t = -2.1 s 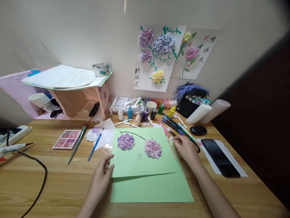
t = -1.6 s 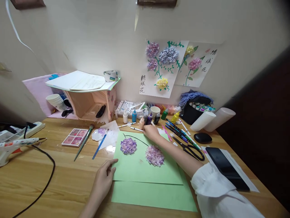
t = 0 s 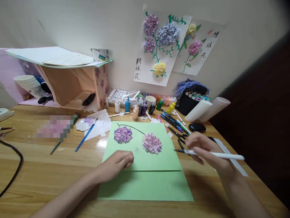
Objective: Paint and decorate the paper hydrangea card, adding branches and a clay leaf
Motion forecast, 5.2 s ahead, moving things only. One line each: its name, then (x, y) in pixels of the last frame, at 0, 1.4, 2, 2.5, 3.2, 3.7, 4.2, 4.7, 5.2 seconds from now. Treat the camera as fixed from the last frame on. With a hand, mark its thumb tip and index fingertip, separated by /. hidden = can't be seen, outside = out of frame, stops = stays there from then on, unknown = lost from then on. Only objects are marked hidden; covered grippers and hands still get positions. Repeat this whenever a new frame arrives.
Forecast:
white brush marker with dark tip: (211, 154) (150, 129) (150, 134) (150, 139) (148, 128) (149, 132) stops
left hand: (135, 157)/(127, 170) (137, 165)/(130, 171) stops
right hand: (190, 147)/(184, 151) (147, 129)/(145, 130) (147, 135)/(147, 137) (148, 142)/(146, 142) (150, 127)/(148, 127) (150, 131)/(148, 131) stops

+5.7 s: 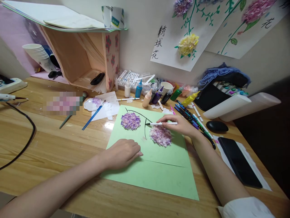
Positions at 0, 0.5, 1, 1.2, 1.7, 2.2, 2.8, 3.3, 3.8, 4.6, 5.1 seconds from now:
white brush marker with dark tip: (162, 124) (162, 127) (162, 131) (163, 133) (163, 131) (162, 120) (162, 125) (162, 127) (163, 130) (163, 131) (162, 128)
right hand: (162, 125)/(158, 125) (162, 128)/(157, 129) (163, 132)/(157, 132) (163, 133)/(158, 134) (164, 131)/(158, 132) (163, 121)/(158, 120) (162, 127)/(158, 126) (163, 129)/(158, 129) (163, 132)/(157, 133) (164, 133)/(158, 133) (163, 130)/(157, 129)

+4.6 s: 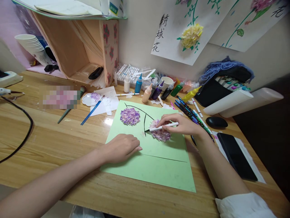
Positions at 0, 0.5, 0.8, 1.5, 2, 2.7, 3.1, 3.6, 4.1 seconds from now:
white brush marker with dark tip: (162, 127) (161, 123) (161, 123) (162, 124) (163, 127) (162, 128) (163, 130) (163, 130) (163, 113)
right hand: (163, 128)/(157, 129) (162, 125)/(156, 125) (162, 125)/(156, 125) (162, 124)/(157, 124) (162, 127)/(157, 127) (163, 129)/(158, 130) (163, 130)/(159, 132) (163, 130)/(159, 132) (163, 113)/(161, 114)

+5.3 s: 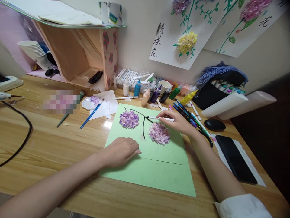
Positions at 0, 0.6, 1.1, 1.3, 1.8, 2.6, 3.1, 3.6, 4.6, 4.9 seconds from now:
white brush marker with dark tip: (160, 119) (160, 122) (160, 123) (160, 124) (176, 104) (192, 128) (160, 157) (161, 156) (161, 156) (163, 156)
left hand: (140, 152)/(132, 155) (141, 151)/(132, 154) (141, 152)/(132, 155) (141, 152)/(132, 155) (137, 146)/(129, 151) (119, 130)/(116, 130) (115, 137)/(110, 142) (115, 139)/(106, 145) stops
right hand: (160, 119)/(158, 119) (160, 123)/(157, 123) (161, 124)/(157, 124) (161, 125)/(157, 126) (183, 104)/(174, 105) (202, 127)/(194, 128) (156, 156)/(155, 152) (156, 153)/(156, 153) (157, 152)/(157, 153) (158, 152)/(158, 153)

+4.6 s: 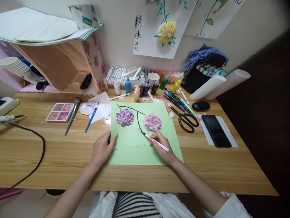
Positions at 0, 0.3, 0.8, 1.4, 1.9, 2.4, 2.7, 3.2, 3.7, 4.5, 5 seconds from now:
green card with paper hydrangeas: (141, 124) (142, 124) (142, 124) (139, 123) (128, 112) (134, 136) stops
white brush marker with dark tip: (155, 142) (157, 142) (157, 142) (171, 142) (205, 132) (194, 127) (167, 121) (155, 113) (159, 110) (154, 115) (152, 114)
left hand: (117, 135)/(110, 142) (116, 136)/(111, 142) (117, 135)/(112, 142) (113, 134)/(112, 139) (91, 120)/(94, 120) (103, 124)/(100, 127) (107, 123)/(102, 126) stops
right hand: (152, 140)/(152, 140) (152, 139)/(153, 140) (153, 140)/(153, 141) (167, 137)/(167, 136) (204, 125)/(195, 124) (188, 122)/(186, 116) (161, 118)/(159, 117) (146, 110)/(151, 116) (154, 107)/(152, 109) (145, 113)/(150, 117) (147, 112)/(146, 113)

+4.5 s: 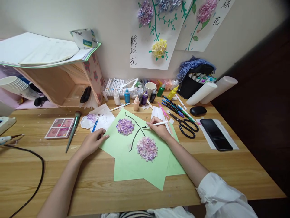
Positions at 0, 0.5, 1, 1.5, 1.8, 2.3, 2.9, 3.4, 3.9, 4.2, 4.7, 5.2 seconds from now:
green card with paper hydrangeas: (138, 145) (138, 146) (143, 137) (144, 133) stops
white brush marker with dark tip: (156, 124) (153, 124) (167, 142) (154, 160) (157, 158) (157, 154) (155, 150) stops
left hand: (109, 136)/(103, 139) (109, 136)/(104, 139) (115, 134)/(113, 138) (117, 136)/(116, 138) (117, 136)/(116, 136) (116, 137)/(114, 137) (116, 137)/(113, 139) stops
right hand: (147, 123)/(152, 126) (148, 122)/(147, 123) (161, 141)/(160, 141) (150, 155)/(145, 151) (150, 154)/(147, 152) (151, 150)/(148, 146) (150, 146)/(151, 146) (150, 148)/(151, 149) (151, 148)/(152, 148) (150, 149)/(151, 150) (151, 149)/(152, 151) (151, 148)/(150, 147)

